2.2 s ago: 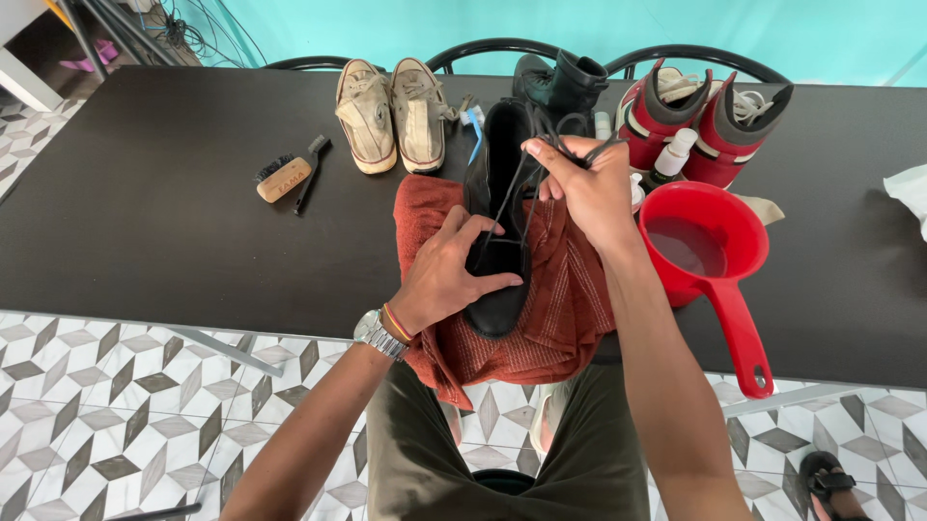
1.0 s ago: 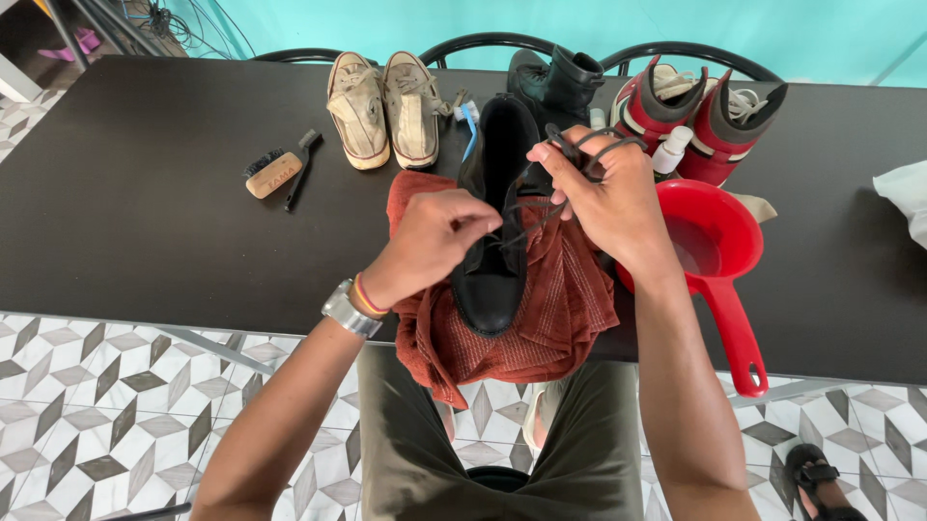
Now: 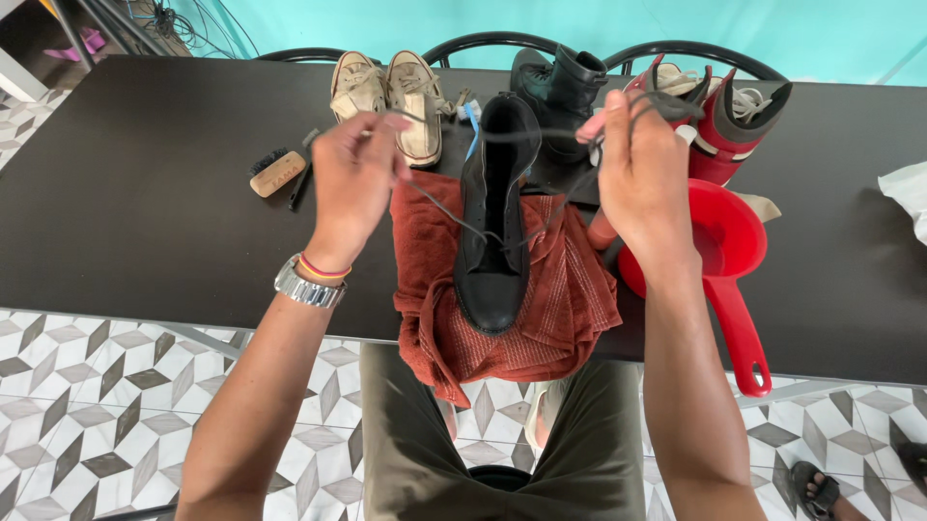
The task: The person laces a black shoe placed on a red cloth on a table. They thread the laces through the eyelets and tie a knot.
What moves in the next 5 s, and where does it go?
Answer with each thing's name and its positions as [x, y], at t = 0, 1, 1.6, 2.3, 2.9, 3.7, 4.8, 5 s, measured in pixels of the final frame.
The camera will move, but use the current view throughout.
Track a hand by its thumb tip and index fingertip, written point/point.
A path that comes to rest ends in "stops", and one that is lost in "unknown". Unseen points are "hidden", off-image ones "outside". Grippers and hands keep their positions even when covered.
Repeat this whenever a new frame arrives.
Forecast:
black shoelace: [510, 234] [509, 196] [495, 188] [504, 235] [508, 249] [481, 231] [498, 258] [500, 256]
left hand: [387, 125]/[413, 129] [500, 163]/[515, 161] [468, 161]/[470, 150] [390, 185]/[375, 166] [483, 205]/[492, 188] [404, 177]/[414, 176] [493, 240]/[506, 233] [498, 235]/[509, 227]
right hand: [617, 97]/[587, 133] [508, 188]/[532, 164] [533, 168]/[522, 167] [546, 151]/[535, 166] [553, 187]/[549, 208] [646, 169]/[635, 199] [526, 235]/[522, 225] [528, 240]/[517, 229]

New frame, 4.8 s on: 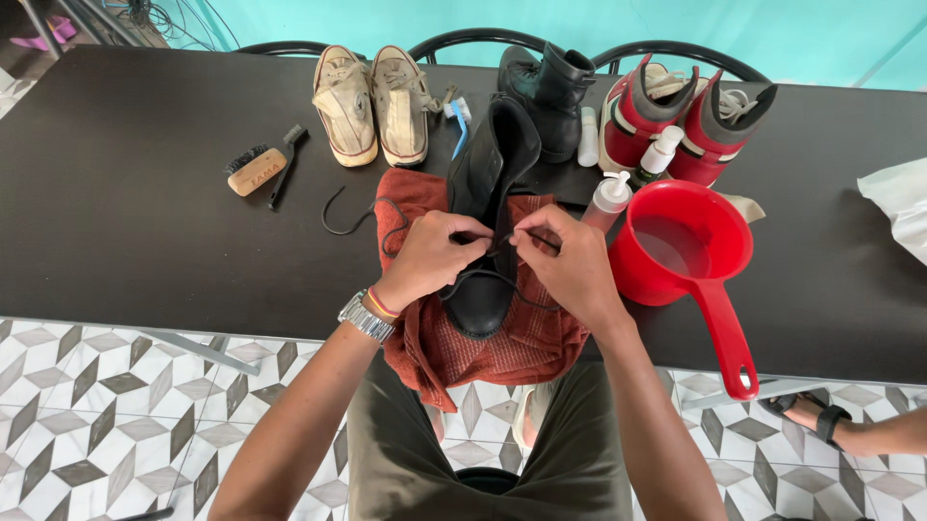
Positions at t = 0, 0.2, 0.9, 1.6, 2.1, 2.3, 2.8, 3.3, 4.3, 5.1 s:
black shoelace: [485, 260] [487, 259] [485, 261] [397, 233] [448, 217] [398, 221] [436, 224] [426, 213] [500, 157] [474, 228]
left hand: [480, 243]/[493, 235] [485, 237]/[496, 229] [485, 241]/[495, 231] [481, 234]/[484, 235] [256, 134]/[267, 137] [206, 119]/[208, 136] [294, 137]/[298, 139] [510, 282]/[473, 238] [490, 231]/[481, 225] [432, 257]/[439, 240]
right hand: [514, 238]/[510, 227] [516, 243]/[504, 232] [510, 240]/[507, 232] [492, 206]/[515, 210] [509, 209]/[527, 220] [473, 196]/[496, 182] [490, 210]/[489, 217] [499, 165]/[493, 169] [567, 106]/[550, 112] [558, 177]/[575, 172]

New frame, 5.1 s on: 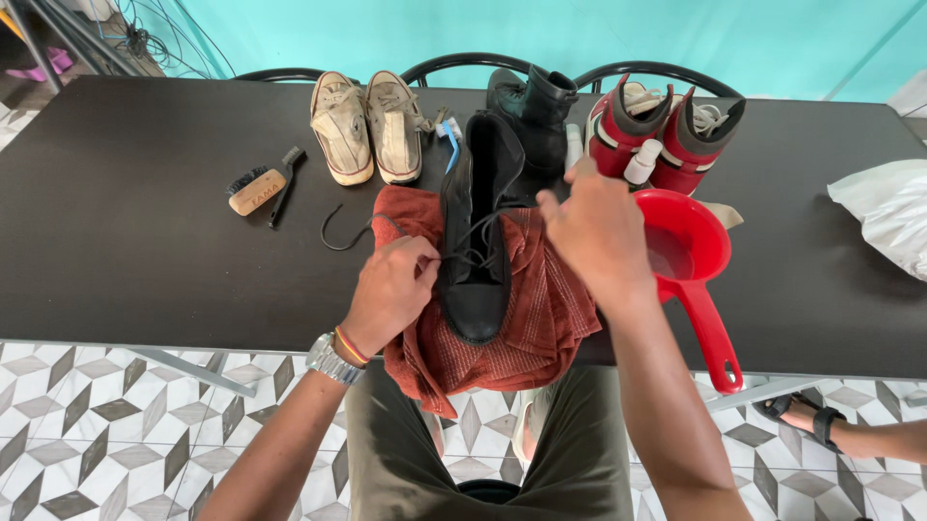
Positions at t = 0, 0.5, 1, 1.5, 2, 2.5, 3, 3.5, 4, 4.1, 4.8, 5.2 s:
black shoelace: [471, 239] [467, 232] [452, 246] [463, 255] [499, 218] [479, 245] [474, 252] [468, 249] [463, 256] stops
left hand: [431, 268]/[437, 251] [432, 244]/[430, 242] [341, 233]/[355, 218] [425, 230]/[440, 224] [426, 217]/[437, 238] [462, 230]/[474, 246] [470, 235]/[475, 254] [460, 255]/[470, 246] [443, 247]/[449, 236] [443, 248]/[450, 237] [451, 253]/[462, 240] [462, 252]/[460, 234]
right hand: [548, 189]/[564, 184] [500, 230]/[499, 230] [504, 229]/[477, 211] [486, 243]/[479, 187] [584, 192]/[581, 179] [484, 257]/[471, 214] [480, 252]/[474, 225] [474, 245]/[470, 234] [478, 236]/[469, 234] [476, 240]/[469, 236] [471, 253]/[461, 237] [465, 251]/[461, 239]

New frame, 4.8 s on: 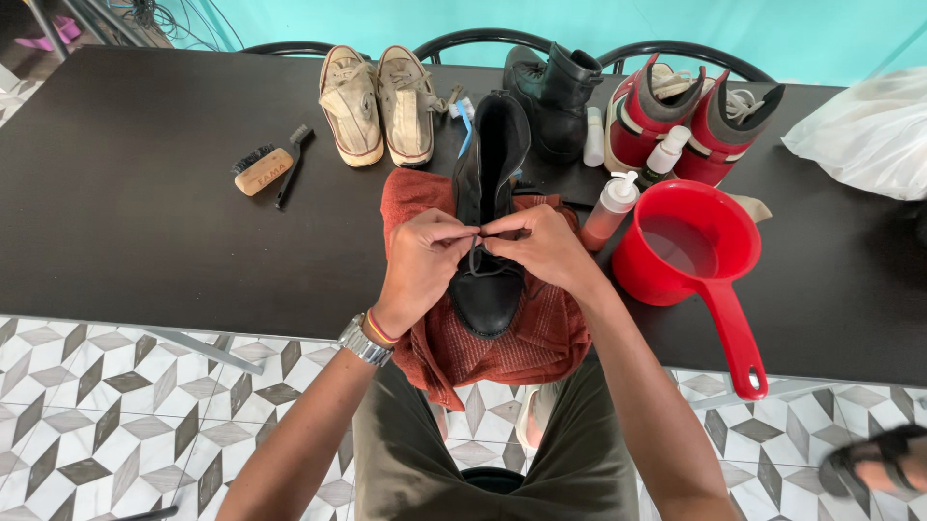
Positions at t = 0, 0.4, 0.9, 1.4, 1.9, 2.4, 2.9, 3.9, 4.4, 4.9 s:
black shoelace: [478, 250] [475, 251] [486, 239] [526, 234] [486, 250] [517, 232] [523, 226] [522, 224] [501, 215] [487, 214]
left hand: [465, 242]/[476, 229] [476, 241]/[475, 222] [456, 245]/[482, 225] [471, 230]/[464, 236] [481, 225]/[487, 226] [478, 225]/[481, 227] [468, 222]/[465, 226] [456, 232]/[472, 229] [463, 259]/[455, 226] [458, 260]/[460, 208]
right hand: [485, 243]/[475, 225] [479, 240]/[475, 228] [498, 235]/[491, 227] [586, 218]/[585, 217] [494, 229]/[483, 222] [570, 216]/[575, 197] [586, 195]/[593, 210] [564, 205]/[555, 199] [538, 200]/[538, 212] [501, 222]/[503, 218]

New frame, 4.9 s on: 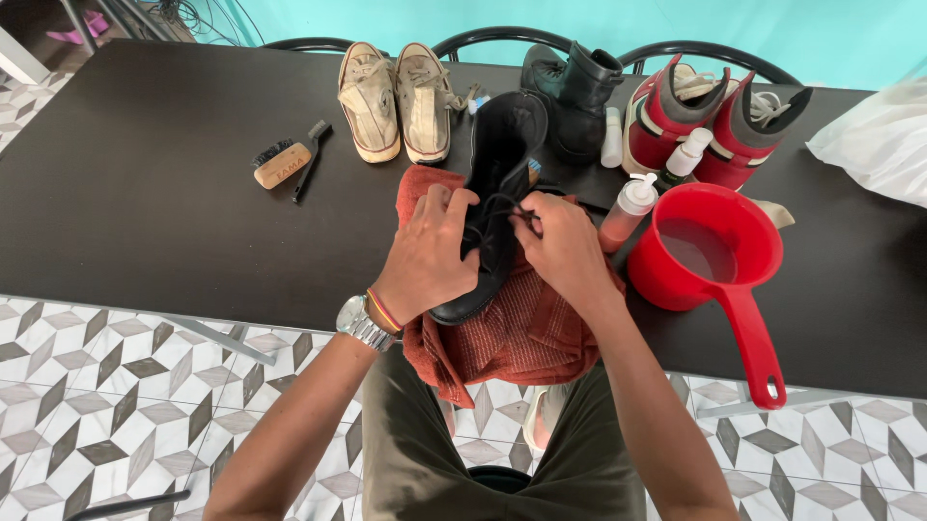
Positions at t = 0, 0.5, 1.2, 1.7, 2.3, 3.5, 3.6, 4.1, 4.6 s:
black shoelace: [501, 211] [509, 206] [522, 211] [519, 210] [518, 218] [459, 209] [457, 214] [520, 234] [540, 268]
left hand: [471, 256]/[474, 204] [491, 261]/[465, 197] [511, 262]/[489, 266] [508, 269]/[485, 269] [448, 242]/[464, 211] [352, 127]/[377, 161] [361, 130]/[387, 171] [476, 207]/[531, 172] [504, 208]/[496, 209]
right hand: [515, 220]/[517, 216] [557, 197]/[558, 192] [560, 196]/[559, 190] [567, 184]/[566, 182] [545, 206]/[549, 193] [524, 242]/[533, 276] [517, 241]/[527, 265] [579, 211]/[584, 212] [556, 230]/[555, 217]

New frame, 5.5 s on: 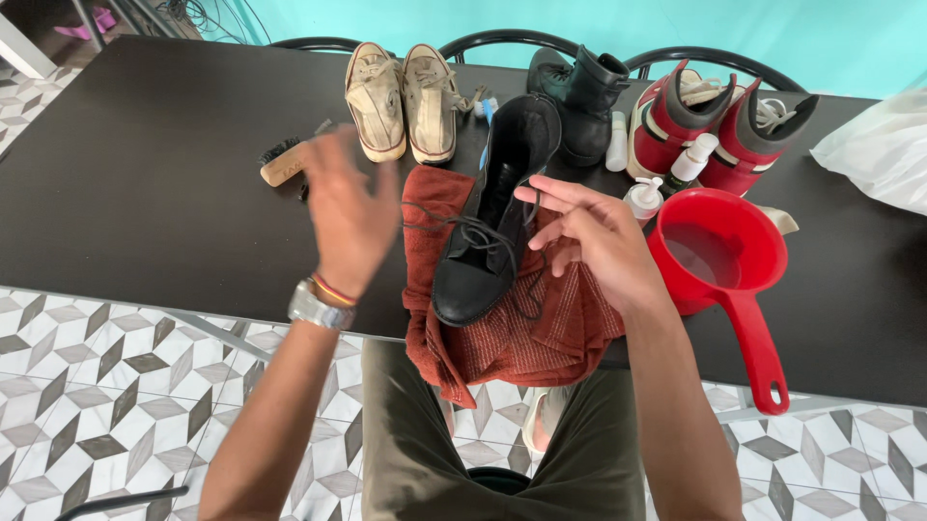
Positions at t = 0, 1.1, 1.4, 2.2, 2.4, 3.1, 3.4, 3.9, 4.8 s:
black shoelace: [485, 232] [511, 249] [496, 242] [501, 241] [498, 243] [465, 225] [487, 227] [467, 207] [479, 225]
left hand: [376, 165]/[342, 132] [488, 232]/[492, 226] [443, 187]/[434, 170] [495, 220]/[507, 213] [497, 221]/[510, 213] [356, 169]/[352, 142] [472, 218]/[476, 191] [402, 177]/[399, 173] [461, 228]/[460, 221]
right hand: [566, 220]/[534, 182] [550, 215]/[541, 218] [535, 222]/[532, 222] [513, 219]/[521, 220] [509, 194]/[535, 205] [543, 189]/[543, 190] [543, 184]/[539, 176] [543, 182]/[529, 164] [541, 186]/[558, 193]

